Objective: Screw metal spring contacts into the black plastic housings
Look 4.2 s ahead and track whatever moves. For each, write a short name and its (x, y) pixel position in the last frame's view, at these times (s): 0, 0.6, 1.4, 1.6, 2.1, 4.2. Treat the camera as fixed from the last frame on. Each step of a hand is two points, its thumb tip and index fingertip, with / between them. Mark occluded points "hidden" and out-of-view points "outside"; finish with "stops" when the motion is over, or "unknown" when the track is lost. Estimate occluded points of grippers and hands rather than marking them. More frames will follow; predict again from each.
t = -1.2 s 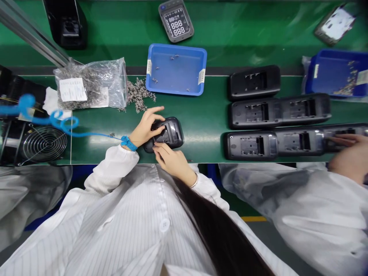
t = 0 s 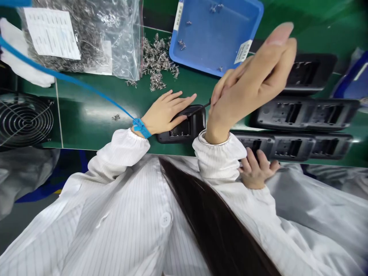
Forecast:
black plastic housing: (182, 125) (182, 128) (153, 138) (162, 98) outside hidden
small black screwdriver: (201, 107) (190, 130) (183, 144) (186, 145) (194, 147) hidden
left hand: (186, 117)/(196, 97) (186, 121)/(197, 95) (150, 158)/(165, 145) (152, 114)/(151, 68) outside (190, 194)/(185, 180)
right hand: (286, 44)/(245, 56) (192, 164)/(183, 150) (182, 140)/(179, 143) (180, 140)/(177, 146) (190, 141)/(187, 150) (202, 195)/(182, 204)

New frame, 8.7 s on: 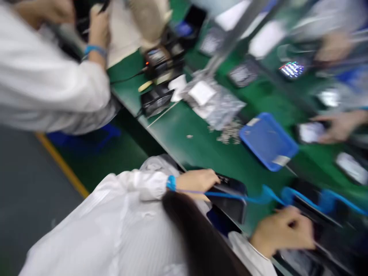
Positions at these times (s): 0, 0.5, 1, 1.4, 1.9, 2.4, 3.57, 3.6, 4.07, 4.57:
black plastic housing: (225, 195) (307, 74) (250, 30) stops
black plastic housing: (336, 260) (336, 260) (296, 229) (228, 171) (245, 170) (277, 172) (230, 170) (230, 170) (229, 171) (224, 172)
small black screwdriver: hidden hidden hidden (268, 186) (272, 188) (277, 190) hidden hidden hidden (300, 179)
metal spring contact: hidden hidden hidden hidden hidden (264, 170) (235, 169) (236, 170) hidden hidden
left hand: (218, 195)/(222, 191) (362, 62)/(338, 68) (294, 143)/(306, 122) (217, 162)/(225, 147) (233, 160)/(247, 154) (260, 175)/(249, 170) (238, 166)/(237, 165) (239, 166)/(238, 165) (239, 167)/(249, 162) (239, 169)/(250, 164)

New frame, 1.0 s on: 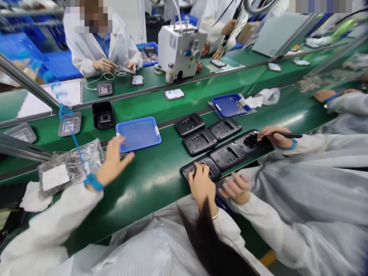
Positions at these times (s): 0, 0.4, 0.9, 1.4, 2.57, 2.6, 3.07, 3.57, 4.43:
black plastic housing: (198, 172) (141, 203) (142, 191) (138, 187) (150, 189) (151, 189) (152, 189) (156, 187) (158, 191)
small black screwdriver: hidden (160, 181) (155, 187) (150, 195) hidden hidden hidden (143, 181) hidden
metal spring contact: hidden hidden hidden (137, 191) (148, 188) (149, 188) hidden hidden hidden
left hand: (134, 152)/(125, 138) (137, 201)/(128, 186) (139, 188)/(139, 174) (141, 193)/(139, 196) (147, 184)/(146, 184) (147, 184)/(146, 183) (149, 182)/(150, 170) (150, 183)/(152, 169) (150, 184)/(153, 171)
right hand: (200, 170)/(199, 163) (151, 179)/(147, 178) (148, 140)/(148, 142) (140, 194)/(138, 195) (150, 200)/(147, 197) (150, 200)/(147, 196) (149, 200)/(146, 196) (155, 161)/(149, 171) unknown

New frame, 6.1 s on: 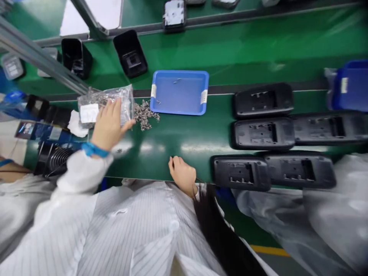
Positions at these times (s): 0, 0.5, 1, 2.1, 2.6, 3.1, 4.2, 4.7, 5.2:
black plastic housing: (240, 172) (240, 172) (196, 169) (165, 160) (165, 160) (160, 158) (170, 158) stops
small black screwdriver: (178, 164) (179, 169) (193, 179) (183, 120) (181, 144) (179, 174) hidden (174, 176) (174, 153)
metal spring contact: hidden hidden hidden (170, 118) (168, 144) (164, 177) (169, 158) hidden hidden
left hand: (136, 119)/(120, 97) (138, 140)/(120, 131) (161, 172)/(151, 150) (155, 158)/(159, 145) (156, 156)/(158, 144) (159, 180)/(168, 178) (170, 152)/(170, 151) (173, 151)/(179, 138) (174, 155)/(180, 140)
right hand: (170, 165)/(174, 162) (176, 166)/(179, 169) (191, 171)/(188, 166) (172, 118)/(173, 117) (160, 121)/(161, 122) (163, 179)/(167, 180) (164, 169)/(168, 166) (166, 170)/(167, 170) (199, 135)/(174, 127)

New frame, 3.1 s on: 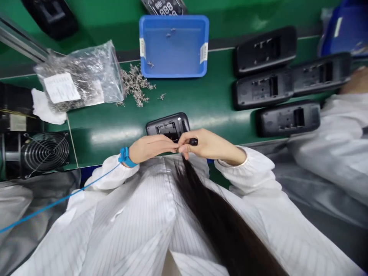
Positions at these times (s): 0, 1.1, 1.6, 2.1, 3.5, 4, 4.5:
black plastic housing: (168, 129) (176, 129) (175, 128) (173, 130) (167, 134) (169, 133) (173, 130)
small black screwdriver: (191, 142) hidden (183, 146) (186, 118) hidden hidden hidden
metal spring contact: (176, 148) (173, 130) hidden hidden hidden hidden hidden
left hand: (171, 153)/(182, 148) (174, 124)/(173, 123) (176, 122)/(179, 108) (177, 126)/(181, 109) (176, 125)/(180, 112) (174, 123)/(179, 110) (172, 123)/(178, 108)
right hand: (175, 150)/(178, 152) (171, 142)/(173, 140) (176, 142)/(174, 143) (230, 77)/(180, 87) (155, 110)/(152, 106) (173, 54)/(165, 72) (166, 172)/(170, 166)

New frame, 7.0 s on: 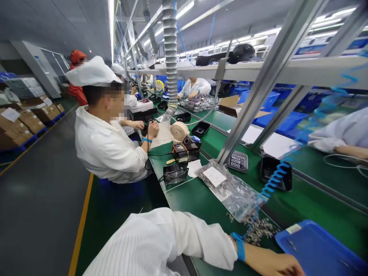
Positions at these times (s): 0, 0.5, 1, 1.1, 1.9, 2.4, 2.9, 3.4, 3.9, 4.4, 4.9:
left hand: outside (302, 274)/(308, 271) (285, 234)/(293, 239) (282, 234)/(290, 239) outside outside outside outside outside outside outside

